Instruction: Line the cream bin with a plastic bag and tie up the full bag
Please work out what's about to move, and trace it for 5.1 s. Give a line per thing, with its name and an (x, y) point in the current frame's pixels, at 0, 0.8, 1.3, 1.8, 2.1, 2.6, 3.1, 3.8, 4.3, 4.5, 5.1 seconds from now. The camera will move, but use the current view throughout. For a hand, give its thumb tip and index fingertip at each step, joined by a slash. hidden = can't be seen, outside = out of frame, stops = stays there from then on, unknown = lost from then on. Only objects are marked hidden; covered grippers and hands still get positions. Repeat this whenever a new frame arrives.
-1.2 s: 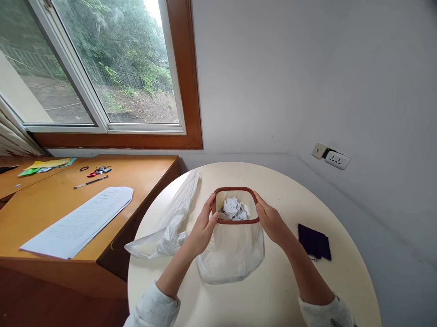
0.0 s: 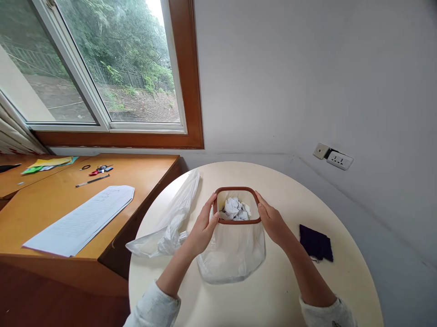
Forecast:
cream plastic bin: (235, 232) (222, 193) (209, 183) stops
brown bin rim: (237, 205) (222, 179) (209, 169) stops
white plastic bag with crumpled paper: (233, 238) (227, 208) (214, 192) stops
purple cloth: (316, 243) (316, 243) (316, 243) (315, 243) (278, 248) (206, 229) stops
left hand: (217, 211)/(217, 194) (234, 188)/(233, 193) (228, 175)/(223, 171) (195, 217)/(190, 229) (196, 242)/(188, 255) (196, 241)/(198, 245) (202, 253)/(208, 252) unknown
right hand: (259, 202)/(256, 191) (274, 223)/(272, 213) (273, 226)/(270, 213) (297, 245)/(302, 231) (264, 260)/(264, 239) (197, 243)/(196, 226) (250, 243)/(251, 252) (266, 269)/(259, 245) unknown

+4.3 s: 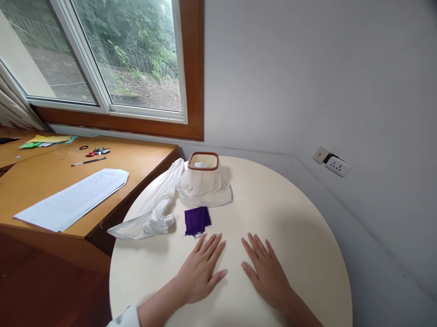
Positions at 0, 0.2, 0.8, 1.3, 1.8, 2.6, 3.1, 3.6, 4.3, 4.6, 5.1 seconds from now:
cream plastic bin: (203, 175) (203, 175) (203, 175) (203, 175) (207, 176) (233, 220) (239, 229) (237, 229) (238, 231) stops
brown bin rim: (203, 162) (203, 162) (203, 162) (203, 162) (209, 162) (236, 203) (244, 211) (243, 208) (242, 209) (273, 188) (291, 221)
white plastic bag with crumpled paper: (204, 183) (204, 183) (204, 183) (204, 183) (205, 186) (234, 227) (239, 238) stops

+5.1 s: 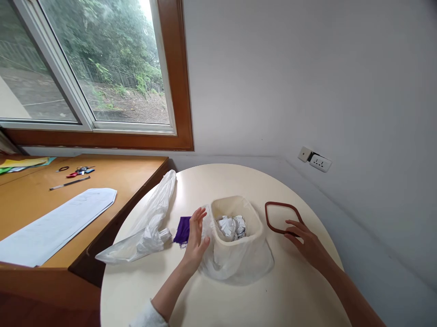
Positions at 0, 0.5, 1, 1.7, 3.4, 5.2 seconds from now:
brown bin rim: (284, 219) (285, 230) (289, 240) stops
white plastic bag with crumpled paper: (236, 242) (236, 242) (234, 243) (232, 232) (226, 213) (239, 190)
left hand: (207, 234)/(201, 209) (198, 222)/(197, 217) (197, 228)/(197, 231) (181, 201)/(177, 205) (172, 157)/(171, 156) (246, 184)/(203, 137)
right hand: (288, 233)/(285, 233) (291, 234)/(287, 229) (265, 237)/(265, 241) (287, 209)/(290, 200) (296, 154)/(300, 154) (241, 145)/(244, 140)

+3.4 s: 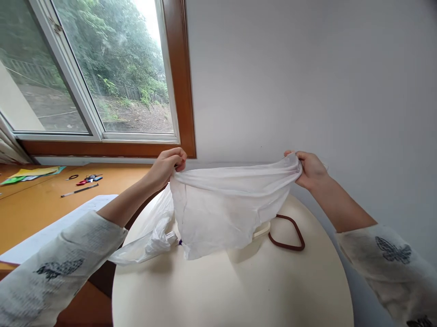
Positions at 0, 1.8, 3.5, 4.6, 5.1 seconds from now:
cream plastic bin: (240, 238) (240, 238) (240, 238) (242, 206) (242, 204)
white plastic bag with crumpled paper: (231, 207) (241, 187) (221, 179) (181, 181) (187, 221)
left hand: (183, 163)/(183, 162) (247, 184)/(209, 146) (211, 119)/(209, 140) (166, 123)/(162, 142) (183, 152)/(175, 170)
right hand: (289, 159)/(293, 159) (242, 152)/(244, 147) (253, 169)/(247, 162) (253, 211)/(254, 209) (245, 218)/(240, 188)

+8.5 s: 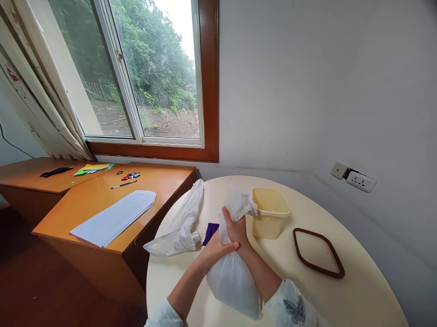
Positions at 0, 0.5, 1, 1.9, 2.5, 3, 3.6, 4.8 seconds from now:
white plastic bag with crumpled paper: (234, 268) (235, 276) (229, 258) (224, 280) (228, 282) (219, 283) (227, 285) (223, 271)
left hand: (240, 244)/(242, 223) (242, 245)/(243, 240) (228, 218)/(229, 224) (236, 242)/(235, 223) (237, 259)/(238, 233) (226, 253)/(232, 250) (230, 259)/(233, 244) (236, 248)/(237, 253)
right hand: (224, 207)/(226, 202) (218, 203)/(216, 203) unknown

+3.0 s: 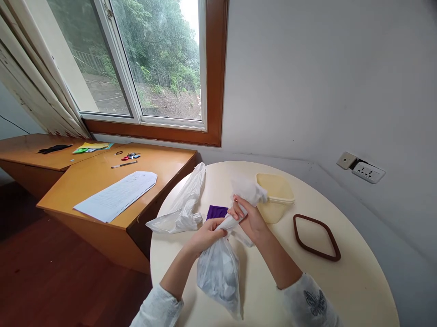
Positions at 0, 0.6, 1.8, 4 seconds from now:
white plastic bag with crumpled paper: (221, 262) (229, 264) (226, 251) (249, 223)
left hand: (228, 234)/(233, 231) (232, 240)/(236, 226) (239, 230)/(239, 235) (261, 204)/(272, 187)
right hand: (236, 196)/(236, 203) (263, 193)/(266, 203) (290, 197)/(295, 201) (263, 204)/(266, 192)

